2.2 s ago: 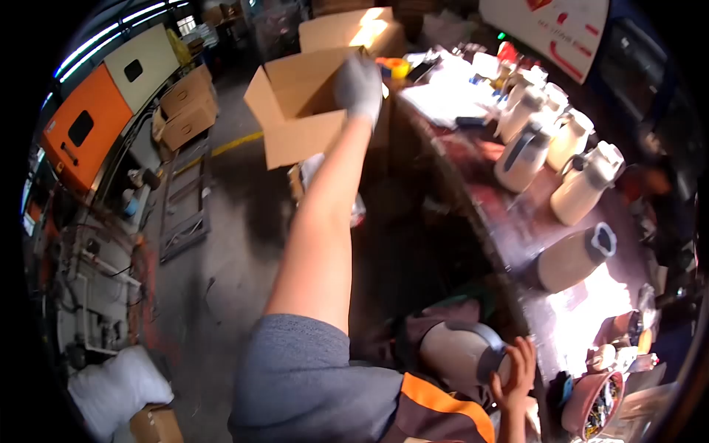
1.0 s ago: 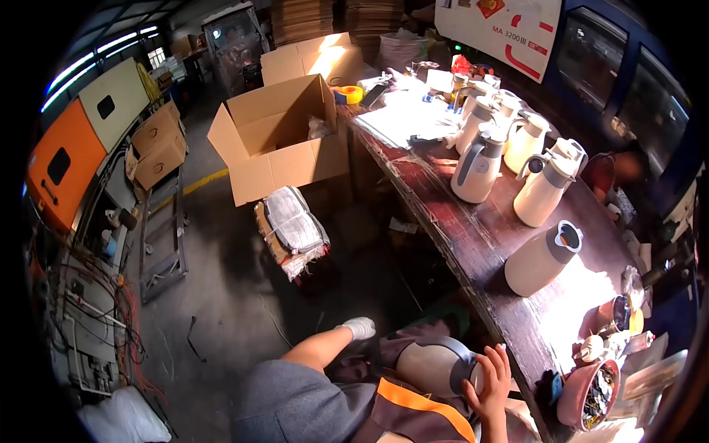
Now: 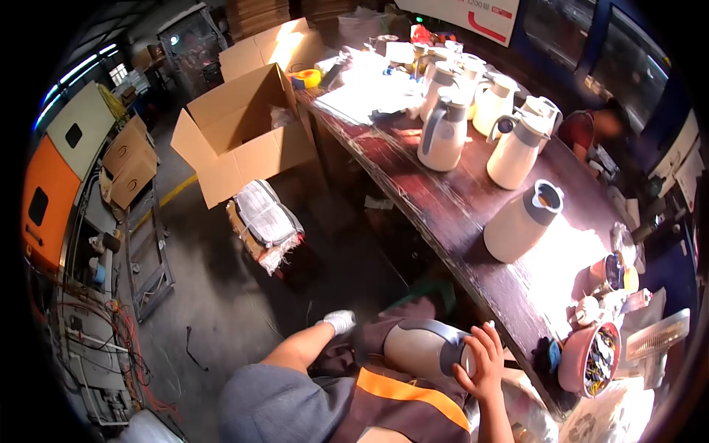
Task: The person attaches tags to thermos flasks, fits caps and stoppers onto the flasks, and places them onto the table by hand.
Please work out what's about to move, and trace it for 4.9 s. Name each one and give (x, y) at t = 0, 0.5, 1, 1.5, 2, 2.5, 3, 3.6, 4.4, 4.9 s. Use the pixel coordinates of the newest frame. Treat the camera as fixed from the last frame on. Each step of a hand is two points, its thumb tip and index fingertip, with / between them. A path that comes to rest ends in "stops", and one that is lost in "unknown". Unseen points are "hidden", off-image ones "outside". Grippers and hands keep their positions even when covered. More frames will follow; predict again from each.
cream thermos flask with grey handle: (427, 348) (428, 351) (429, 354) (428, 356) (428, 351) (470, 367) (494, 349) (487, 347) (476, 341) (477, 339)
white flask stopper cap: (469, 357) (470, 356) (474, 360) (477, 356) (467, 361) (494, 355) (522, 319) (517, 315) stops
round blue and white tag with gold string: hidden hidden hidden hidden hidden hidden hidden (605, 350) (472, 358) (480, 316)
left hand: (356, 323)/(353, 322) (445, 318)/(453, 318) (449, 335)/(458, 322) (453, 337)/(462, 323) (454, 330)/(465, 320) (457, 375)/(459, 372) (499, 343)/(499, 341) (492, 316)/(490, 336) (470, 328)/(474, 324) (478, 311)/(474, 309)
right hand: (455, 365)/(468, 339) (458, 363)/(471, 338) (458, 375)/(482, 338) (461, 368)/(478, 335) (449, 391)/(460, 351) (483, 364)/(496, 342) (609, 350)/(611, 348) (604, 353)/(602, 352) (473, 363)/(473, 369) (495, 357)/(490, 354)

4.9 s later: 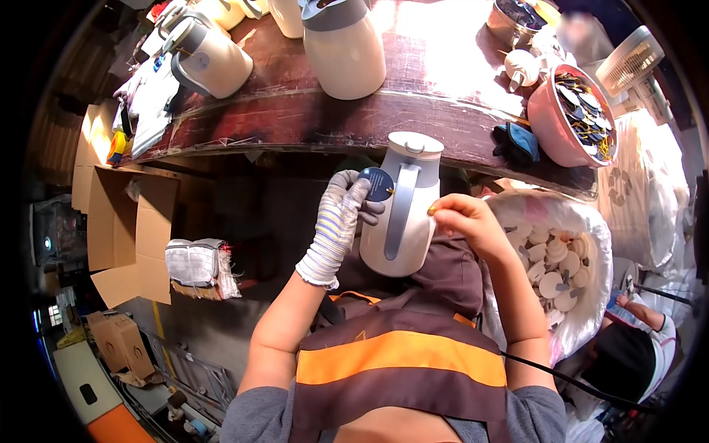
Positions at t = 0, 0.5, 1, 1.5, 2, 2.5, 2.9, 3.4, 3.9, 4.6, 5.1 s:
cream thermos flask with grey handle: (400, 208) (399, 209) (401, 213) (392, 229) (387, 223) (386, 222) (377, 223) (365, 220) (362, 236) (359, 240) (267, 180)
white flask stopper cap: (415, 144) (412, 143) (409, 145) (410, 164) (395, 162) (388, 162) (373, 161) (351, 159) (336, 183) (335, 194) (187, 140)
round blue and white tag with gold string: (376, 184) (373, 180) (411, 190) (411, 215) (426, 202) (412, 191) (418, 206) (379, 232) (383, 243) (388, 256) (223, 216)
left hand: (368, 181)/(366, 180) (362, 186)/(358, 175) (402, 213)/(395, 180) (387, 203)/(388, 185) (377, 204)/(375, 187) (369, 200)/(365, 190) (349, 192)/(345, 186) (340, 192)/(336, 179) (332, 206)/(323, 186) (327, 219)/(313, 213) (199, 197)/(192, 179)
right hand: (438, 214)/(432, 213) (438, 213)/(422, 202) (407, 207)/(420, 198) (406, 233)/(421, 231) (439, 206)/(440, 209) (417, 194)/(420, 200) (411, 225)/(424, 224) (377, 248)/(390, 243) (366, 279)/(369, 277) (387, 274)/(398, 271) (405, 239)/(400, 220)

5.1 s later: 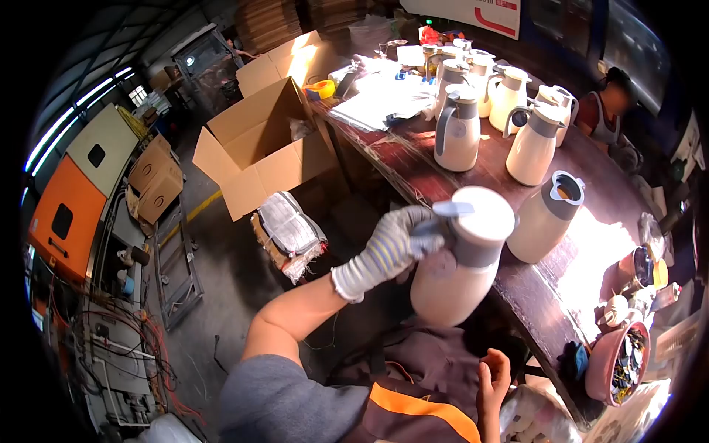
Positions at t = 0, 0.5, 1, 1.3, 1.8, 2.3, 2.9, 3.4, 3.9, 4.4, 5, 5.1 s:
cream thermos flask with grey handle: (458, 264) (487, 188) (489, 154) stops
cream thermos flask with grey handle: (545, 218) (545, 218) (545, 218) (545, 218) (528, 228) (483, 361) (453, 355) (464, 354) (464, 356) (463, 354) (464, 368) (462, 368)
white flask stopper cap: (482, 214) (505, 147) (500, 114) stops
left hand: (443, 240)/(442, 222) (487, 171)/(480, 162) (488, 132)/(481, 122) (539, 176)/(529, 147) (558, 225)/(539, 206) (507, 329)/(527, 297) (484, 312)/(485, 309) (477, 343)/(485, 336) (478, 342)/(484, 335) (475, 342)/(483, 332) (475, 377)/(490, 362) (472, 372)/(493, 359)
right hand: (482, 365)/(490, 352) (493, 364)/(490, 360) (500, 358)/(497, 362) (501, 358)/(496, 359) (505, 365)/(498, 362) (509, 353)/(495, 336) (531, 403)/(537, 401) (519, 395)/(524, 391) (517, 395)/(524, 391) (518, 397)/(527, 394) (502, 385)/(523, 355) (498, 382)/(520, 354)

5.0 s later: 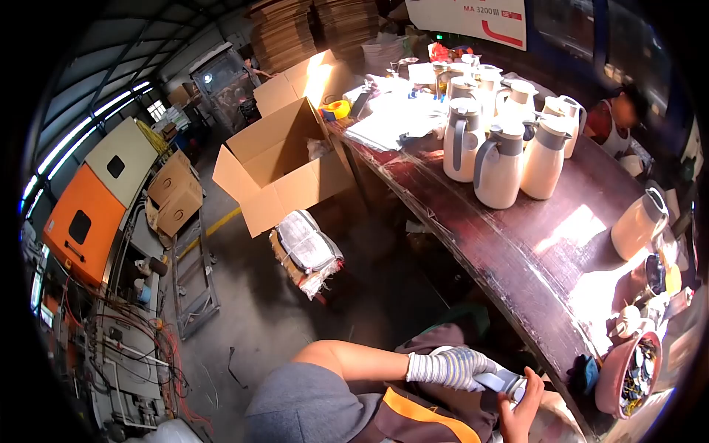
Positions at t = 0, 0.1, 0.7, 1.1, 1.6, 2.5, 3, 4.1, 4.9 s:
cream thermos flask with grey handle: (471, 382) (469, 381) (473, 377) (458, 383) (458, 386) (456, 378) (462, 376) (471, 374) (485, 369)
white flask stopper cap: (520, 389) (516, 388) (523, 381) (500, 403) (504, 397) (497, 392) (514, 375) (518, 364) (531, 341)
left hand: (478, 390)/(495, 376) (476, 385)/(497, 373) (494, 390)/(506, 375) (472, 371)/(485, 370) (475, 374)/(485, 365) (481, 356)/(498, 351) (480, 385)/(481, 381) (504, 363)/(492, 377) (492, 357)/(496, 365)
right hand: (506, 398)/(528, 369) (501, 395)/(525, 368) (514, 383)/(532, 364) (480, 423)/(488, 393) (483, 408)/(504, 377) (471, 428)/(484, 389) (508, 377)/(516, 357) (513, 367)/(524, 341) (542, 380)/(547, 373)

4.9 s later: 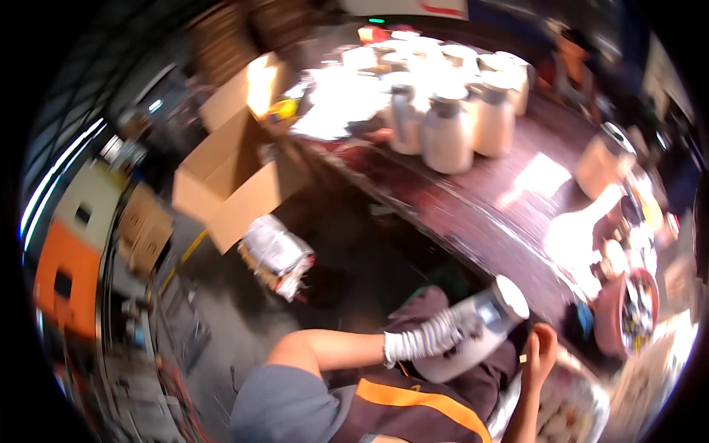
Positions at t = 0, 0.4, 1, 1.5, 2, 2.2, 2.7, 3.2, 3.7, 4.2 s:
cream thermos flask with grey handle: (471, 334) (540, 320) (534, 316) (518, 316) (473, 326) (470, 323) (477, 321) (468, 337) (467, 341) (464, 343)
white flask stopper cap: (511, 298) (566, 285) (558, 281) (543, 279) (506, 282) (504, 282) (507, 278) (502, 296) (502, 301) (505, 309)
round blue and white tag with gold string: hidden hidden (664, 298) (645, 313) hidden hidden hidden (496, 339) (498, 331) (514, 331)
left hand: (473, 321)/(480, 329) (504, 325)/(508, 318) (501, 324)/(504, 319) (483, 304)/(488, 318) (481, 321)/(484, 317) (481, 324)/(484, 317) (475, 306)/(475, 301) (483, 337)/(493, 328) (488, 326)/(492, 325) (488, 316)/(480, 314)
right hand: (533, 336)/(536, 328) (641, 329)/(639, 329) (662, 300)/(664, 301) (643, 315)/(642, 305) (484, 339)/(482, 339) (480, 333)/(479, 332) (514, 343)/(511, 330) (489, 340)/(498, 327) (494, 336)/(501, 328) (511, 332)/(516, 329)

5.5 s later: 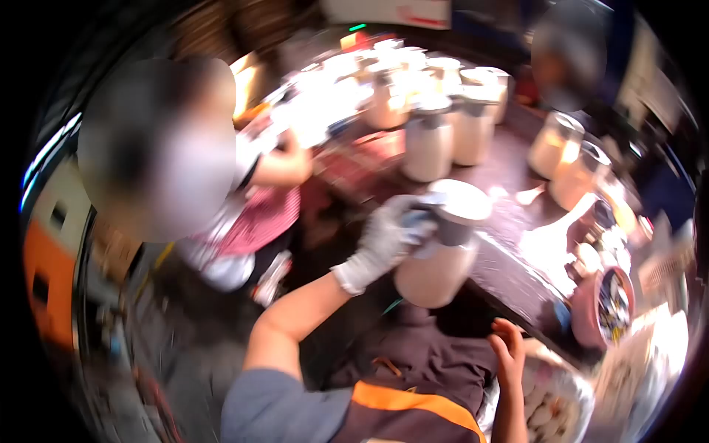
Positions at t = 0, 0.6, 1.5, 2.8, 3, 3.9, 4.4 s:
cream thermos flask with grey handle: (441, 249) (423, 150) (414, 138) stops
cream thermos flask with grey handle: (578, 177) (579, 179) (533, 270) (441, 347) (446, 345) (439, 354) (429, 355)
white flask stopper cap: (460, 200) (422, 113) (415, 100) stops
white flask stopper cap: hidden hidden hidden hidden hidden (481, 345) (467, 361)
left hand: (433, 224)/(430, 204) (413, 133)/(405, 127) (490, 230)/(492, 194) (448, 332)/(456, 318) (455, 329)/(462, 313) (443, 335)/(455, 320) (462, 324)/(472, 313)
right hand: (494, 338)/(498, 321) (569, 197)/(576, 183) (563, 291)/(570, 273) (482, 375)/(485, 358) (494, 365)/(494, 351) (462, 359)/(487, 321) (455, 374)/(452, 349)

